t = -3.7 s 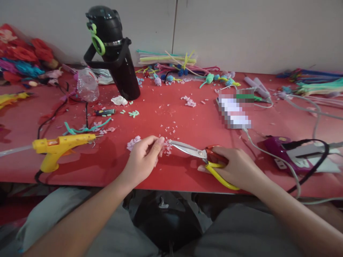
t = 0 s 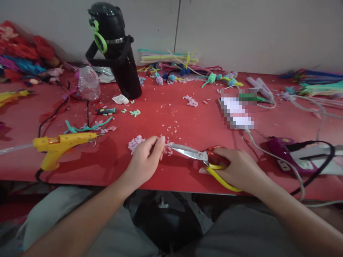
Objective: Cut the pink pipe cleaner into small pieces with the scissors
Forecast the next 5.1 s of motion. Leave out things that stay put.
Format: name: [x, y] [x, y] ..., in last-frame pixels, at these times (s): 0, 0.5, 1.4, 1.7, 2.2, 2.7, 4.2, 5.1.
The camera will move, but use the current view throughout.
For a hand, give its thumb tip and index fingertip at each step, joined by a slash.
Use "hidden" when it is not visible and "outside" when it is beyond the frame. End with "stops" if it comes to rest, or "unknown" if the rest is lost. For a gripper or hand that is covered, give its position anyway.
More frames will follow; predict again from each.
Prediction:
left hand: [164, 138]/[158, 155] [165, 138]/[159, 156] [165, 139]/[160, 155] [166, 139]/[161, 155] [163, 137]/[157, 154] [163, 137]/[157, 156] [140, 125]/[131, 139] [188, 102]/[185, 103]
right hand: [199, 167]/[225, 164] [199, 163]/[224, 164] [199, 166]/[224, 165] [199, 166]/[223, 164] [200, 165]/[223, 165] [199, 167]/[224, 165] [200, 163]/[217, 164] [198, 161]/[217, 163]

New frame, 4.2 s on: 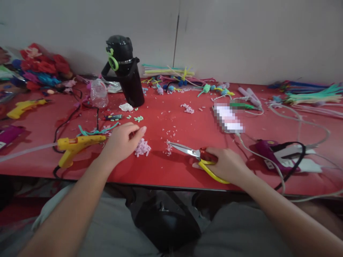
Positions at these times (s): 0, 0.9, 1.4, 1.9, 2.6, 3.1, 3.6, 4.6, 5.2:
scissors with yellow and red handles: [197, 153] [195, 154] [214, 142] [206, 141] [202, 139] [198, 142] [201, 154] stops
small pink pipe cleaner piece: hidden hidden [171, 139] [181, 160] [180, 159] [170, 146] [167, 143] stops
left hand: [145, 129]/[137, 140] [186, 110]/[184, 110] [168, 138]/[165, 142] [177, 157]/[176, 163] [176, 158]/[175, 160] [169, 144]/[166, 152] [165, 140]/[160, 152] stops
right hand: [196, 163]/[211, 163] [194, 161]/[211, 162] [203, 154]/[209, 163] [184, 160]/[199, 160] [181, 157]/[195, 157] [187, 157]/[206, 157] [197, 166]/[215, 165] stops

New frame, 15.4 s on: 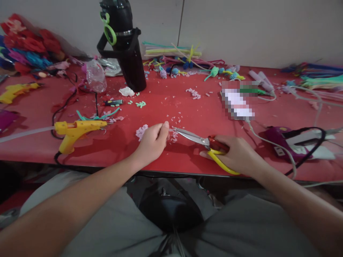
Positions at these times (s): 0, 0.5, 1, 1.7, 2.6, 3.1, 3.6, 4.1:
scissors with yellow and red handles: [206, 142] [205, 143] [205, 142] [205, 140] [199, 141] [198, 140] [197, 140] [210, 125]
left hand: [169, 123]/[162, 139] [168, 123]/[164, 139] [169, 123]/[165, 139] [148, 122]/[134, 132] [194, 98]/[193, 96] [189, 94]/[187, 95] [195, 94]/[192, 94] [179, 126]/[174, 129]
right hand: [201, 153]/[221, 152] [200, 152]/[222, 152] [199, 152]/[222, 152] [199, 150]/[220, 151] [196, 148]/[211, 148] [196, 148]/[210, 148] [196, 149]/[210, 148] [197, 139]/[209, 141]

